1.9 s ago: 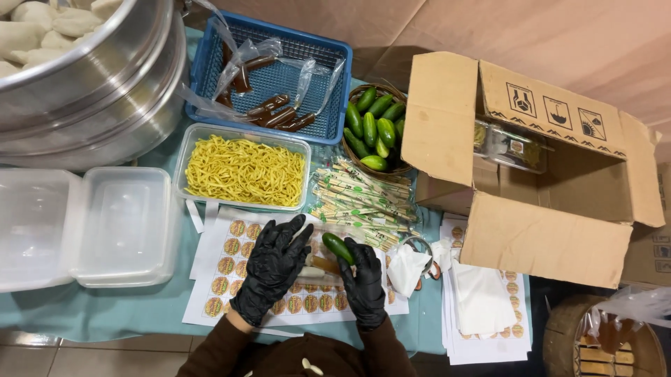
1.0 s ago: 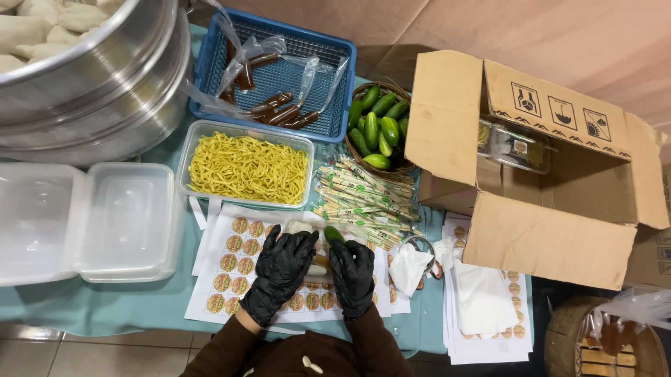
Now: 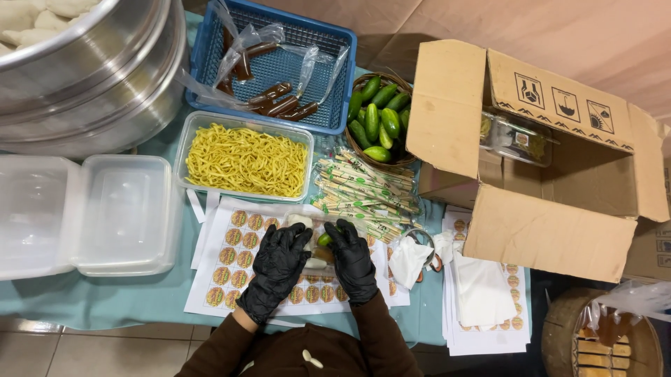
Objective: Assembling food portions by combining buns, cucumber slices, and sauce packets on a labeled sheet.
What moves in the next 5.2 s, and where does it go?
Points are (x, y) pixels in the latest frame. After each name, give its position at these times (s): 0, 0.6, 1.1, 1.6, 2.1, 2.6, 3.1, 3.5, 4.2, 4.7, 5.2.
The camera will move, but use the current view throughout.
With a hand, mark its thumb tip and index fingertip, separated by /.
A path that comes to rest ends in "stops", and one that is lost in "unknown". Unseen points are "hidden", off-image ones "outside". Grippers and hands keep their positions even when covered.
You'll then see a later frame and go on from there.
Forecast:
small green cucumber: (325, 240) (331, 236) (329, 237) (324, 235) (323, 238) (325, 234) (326, 227) (327, 223) (326, 223) (337, 230) (337, 228)
left hand: (312, 251)/(300, 217) (310, 248)/(291, 215) (302, 241)/(306, 220) (299, 240)/(305, 222) (299, 244)/(306, 222) (297, 248)/(305, 224) (303, 245)/(299, 218) (299, 244)/(294, 215) (301, 238)/(299, 213) stops
right hand: (330, 241)/(324, 224) (356, 236)/(353, 227) (346, 242)/(341, 219) (339, 235)/(340, 218) (324, 240)/(326, 218) (328, 243)/(339, 228) (334, 237)/(338, 219) (348, 226)/(348, 218) (344, 231)/(338, 219) (337, 242)/(344, 218) (335, 232)/(344, 208)

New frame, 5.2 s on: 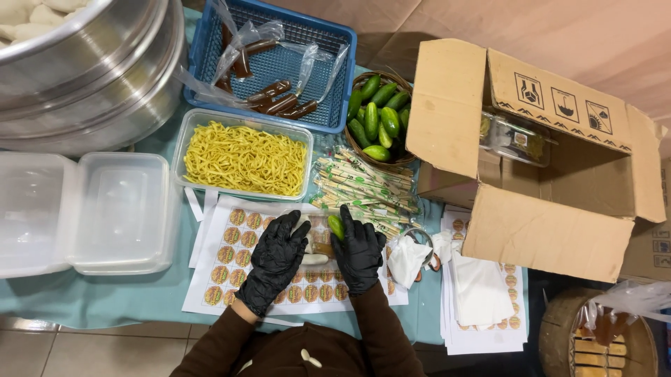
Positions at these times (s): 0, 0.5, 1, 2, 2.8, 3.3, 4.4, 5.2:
small green cucumber: (337, 227) (347, 228) (351, 233) (350, 232) (353, 240) (354, 240) (352, 235) (328, 233)
brown sauce packet: (323, 249) (323, 249) (323, 249) (337, 253) (334, 257) (334, 257) (336, 258) (327, 252)
left hand: (304, 239)/(305, 218) (304, 240)/(306, 221) (304, 237)/(304, 215) (326, 253)/(333, 232) (300, 245)/(302, 211) (306, 236)/(310, 208) (336, 247)/(324, 212) (302, 238)/(311, 222)
right hand: (335, 231)/(344, 207) (342, 228)/(356, 217) (364, 225)/(362, 215) (351, 238)/(355, 215) (350, 247)/(361, 226) (347, 245)/(361, 225) (341, 234)/(362, 228) (330, 258)/(326, 238)

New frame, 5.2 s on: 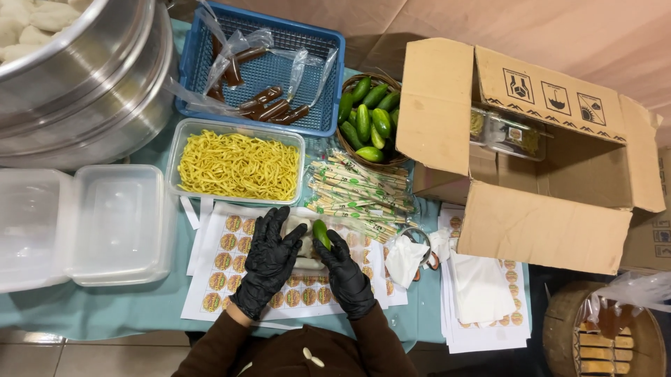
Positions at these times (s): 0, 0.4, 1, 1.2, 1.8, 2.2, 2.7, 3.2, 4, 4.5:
small green cucumber: (322, 235) (337, 232) (357, 226) (357, 226) (344, 235) (335, 247) (335, 241) (337, 234) stops
brown sauce packet: (323, 254) (319, 252) (333, 264) (333, 264) (330, 263) (330, 263) hidden hidden hidden hidden
left hand: (296, 241)/(304, 224) (309, 253)/(314, 234) (321, 253)/(320, 231) (320, 250)/(316, 224) (300, 242)/(283, 213) (307, 257)/(290, 214) (302, 267)/(298, 238) (318, 257)/(311, 224) (300, 259)/(309, 245) (283, 255)/(287, 231)
right hand: (325, 260)/(319, 240) (334, 260)/(331, 240) (352, 245)/(359, 232) (353, 245)/(359, 231) (344, 256)/(345, 240) (343, 256)/(345, 244) (318, 261)/(317, 252) (328, 262)/(310, 250) (325, 264)/(314, 253) (316, 266)/(315, 244)

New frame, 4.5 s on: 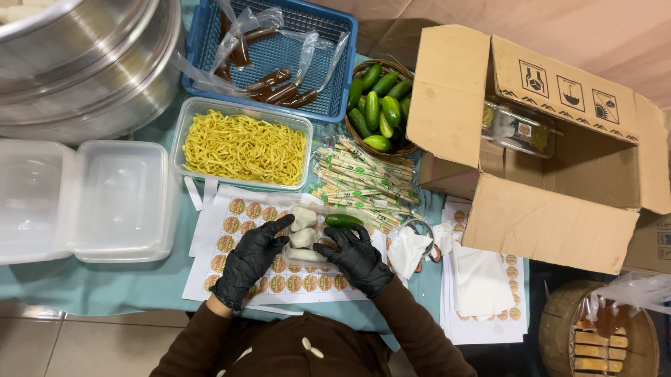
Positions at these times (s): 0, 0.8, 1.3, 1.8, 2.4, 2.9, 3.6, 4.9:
brown sauce packet: hidden hidden hidden (346, 249) (345, 254) (341, 248) (335, 251) (328, 249)
left hand: (285, 241)/(291, 217) (313, 249)/(314, 222) (320, 251)/(321, 227) (325, 249)/(324, 227) (354, 245)/(342, 216) (330, 242)/(322, 212) (329, 237)/(321, 200) (337, 249)/(330, 208)
right hand: (319, 254)/(318, 232) (329, 251)/(319, 239) (323, 260)/(320, 248) (356, 231)/(362, 213) (355, 248)/(361, 239) (358, 243)/(364, 239) (349, 255)/(352, 245) (333, 257)/(335, 243)

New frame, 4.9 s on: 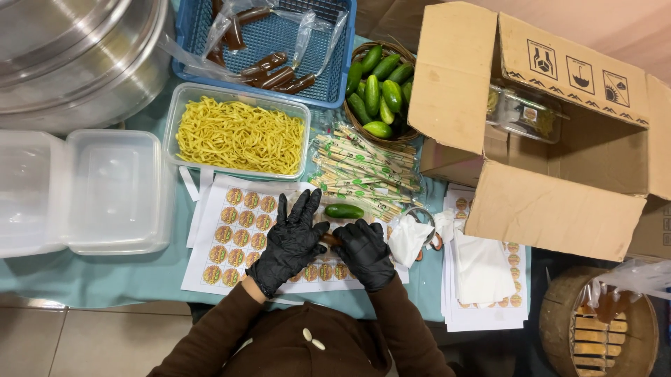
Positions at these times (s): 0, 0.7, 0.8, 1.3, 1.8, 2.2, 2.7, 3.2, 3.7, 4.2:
brown sauce packet: (329, 240) (335, 247) (335, 246) (342, 231) (342, 234) (341, 235) (332, 238) (335, 244) (327, 259) (333, 239)
left hand: (338, 240)/(330, 198) (337, 240)/(330, 203) (341, 252)/(339, 216) (327, 243)/(330, 222) (323, 244)/(330, 227) (324, 246)/(331, 229) (316, 245)/(326, 230) (313, 242)/(327, 234) (330, 258)/(337, 233) (340, 246)/(346, 225)
right hand: (334, 248)/(336, 234) (347, 251)/(347, 243) (346, 253)/(348, 244) (407, 235)/(426, 225) (392, 226)/(404, 210) (388, 228)/(386, 217) (373, 234)/(370, 221) (372, 236)/(370, 223) (354, 256)/(351, 252) (341, 241)/(338, 238)

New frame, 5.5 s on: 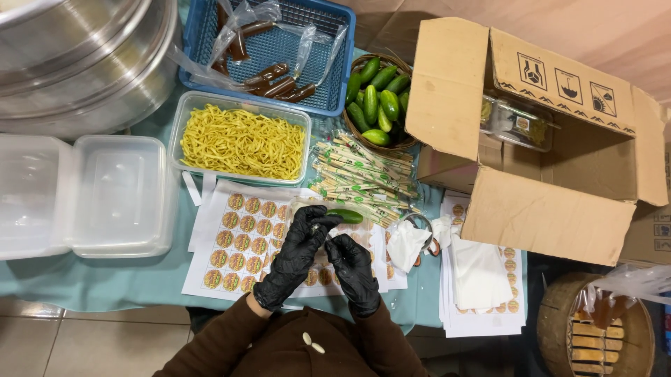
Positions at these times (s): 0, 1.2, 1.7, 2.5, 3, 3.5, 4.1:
small green cucumber: (344, 216) (344, 216) (344, 216) (340, 216) (343, 221) (396, 159) hidden
brown sauce packet: (320, 231) (334, 240) (335, 243) (338, 250) (331, 250) (343, 251) (343, 250)
left hand: (329, 229)/(329, 213) (329, 240)/(326, 224) (319, 239)/(313, 220) (312, 232)/(308, 211) (311, 233)/(315, 216) (321, 240)/(322, 223) (328, 244)/(335, 236)
right hand: (329, 245)/(328, 247) (341, 240)/(341, 230) (341, 246)/(339, 237) (344, 226)/(345, 210) (339, 226)/(351, 205) (390, 163)/(404, 146) (353, 116)/(359, 117)

